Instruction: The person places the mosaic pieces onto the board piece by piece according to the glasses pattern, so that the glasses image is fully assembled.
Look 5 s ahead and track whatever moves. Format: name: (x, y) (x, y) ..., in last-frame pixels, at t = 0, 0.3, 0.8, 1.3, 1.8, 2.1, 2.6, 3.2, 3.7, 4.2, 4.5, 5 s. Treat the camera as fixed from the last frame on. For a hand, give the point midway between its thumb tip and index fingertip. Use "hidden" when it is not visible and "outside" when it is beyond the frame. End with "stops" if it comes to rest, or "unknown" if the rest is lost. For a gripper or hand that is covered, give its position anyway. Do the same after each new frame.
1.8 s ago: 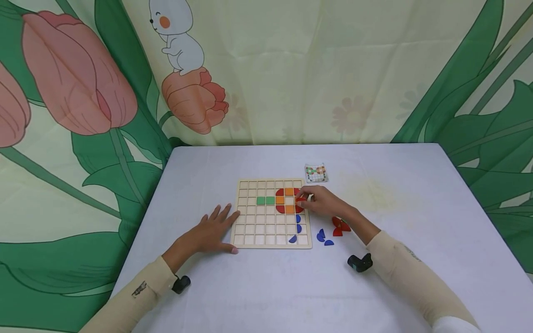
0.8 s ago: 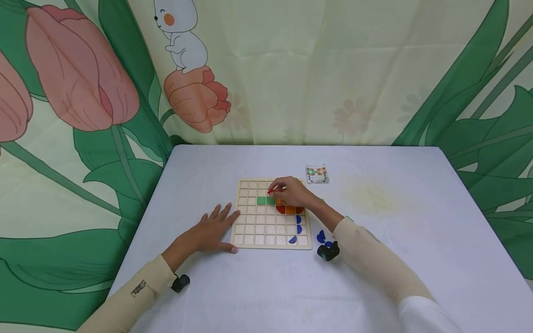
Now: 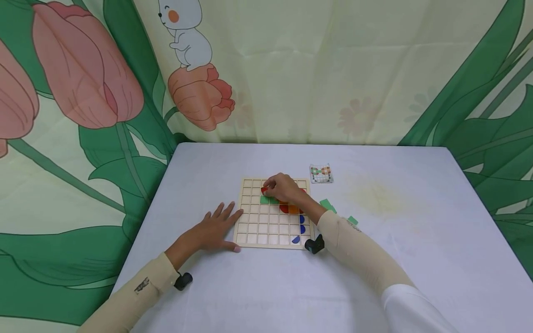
green square mosaic piece: (326, 203) (326, 203) (326, 203) (326, 203) (326, 203) (326, 203) (326, 203) (324, 203) (323, 200) (317, 196) (310, 193) (296, 190)
right hand: (265, 191) (267, 191) (267, 191) (266, 191) (278, 191) (300, 193) (326, 203) (327, 205) (325, 200) (318, 195) (313, 194) (299, 191)

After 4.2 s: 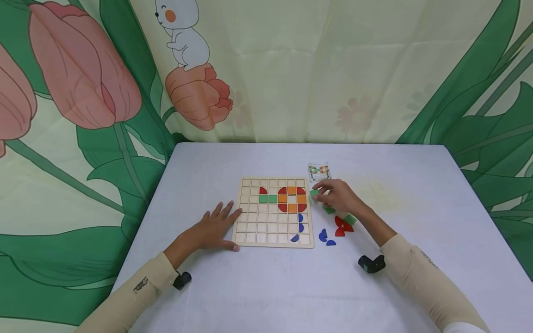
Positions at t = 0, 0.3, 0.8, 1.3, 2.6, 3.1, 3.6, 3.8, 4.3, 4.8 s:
green square mosaic piece: (315, 194) (309, 192) (294, 188) (277, 186) (254, 191) stops
right hand: (316, 194) (311, 193) (298, 189) (280, 187) (255, 192) (255, 192) (272, 187) (290, 189) (325, 210) (339, 222)

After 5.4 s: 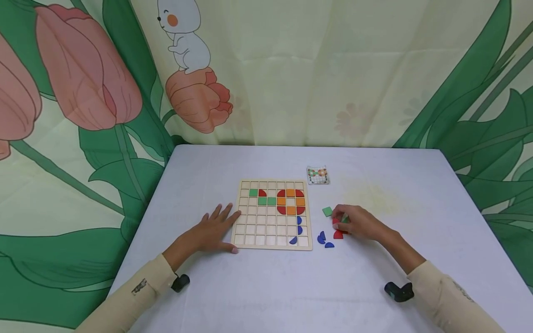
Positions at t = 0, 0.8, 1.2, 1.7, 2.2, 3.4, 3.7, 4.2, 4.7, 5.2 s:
red quarter-circle mosaic piece: (336, 221) (317, 208) (300, 204) (282, 197) (265, 194) (246, 192) stops
right hand: (336, 225) (314, 213) (301, 208) (284, 199) (267, 196) (250, 193) (250, 192) (249, 193) (265, 192) (307, 196)

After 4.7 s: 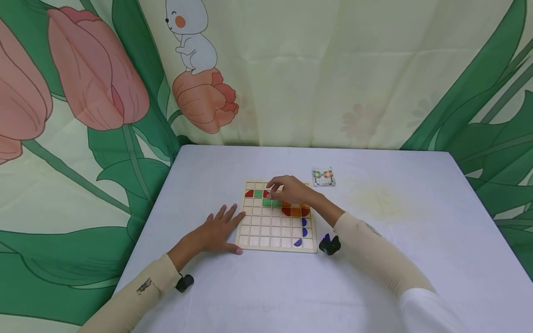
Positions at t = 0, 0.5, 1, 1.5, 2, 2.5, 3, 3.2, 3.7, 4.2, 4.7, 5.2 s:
green square mosaic piece: hidden (333, 214) (333, 214) (333, 213) (332, 213) (330, 208) (317, 204) (312, 204) (293, 200) (274, 199) (261, 199) (253, 199)
right hand: (270, 193) (312, 197) (337, 209) (337, 214) (335, 214) (331, 207) (319, 206) (313, 205) (296, 202) (276, 201) (264, 200) (255, 202)

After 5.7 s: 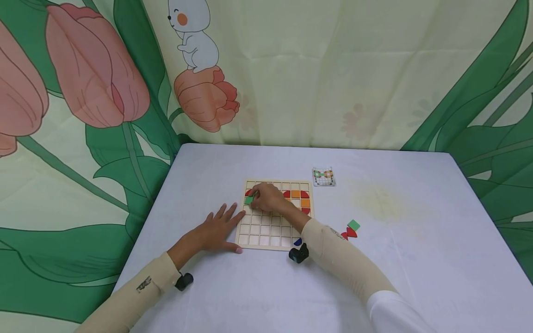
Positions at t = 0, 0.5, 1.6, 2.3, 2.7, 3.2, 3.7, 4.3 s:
right hand: (252, 203) (251, 202) (301, 205) (350, 226) (350, 236) (347, 239) (347, 243) (336, 235)

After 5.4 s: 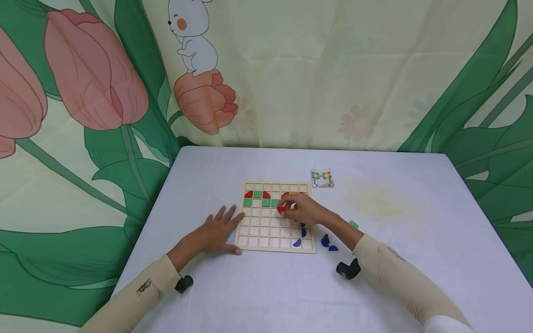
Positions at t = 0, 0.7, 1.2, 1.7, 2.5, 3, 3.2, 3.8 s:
red quarter-circle mosaic piece: (281, 208) (255, 208) (250, 210) stops
right hand: (283, 213) (257, 211) (251, 214) (251, 214) (250, 212) (252, 213) (264, 214) (320, 221)

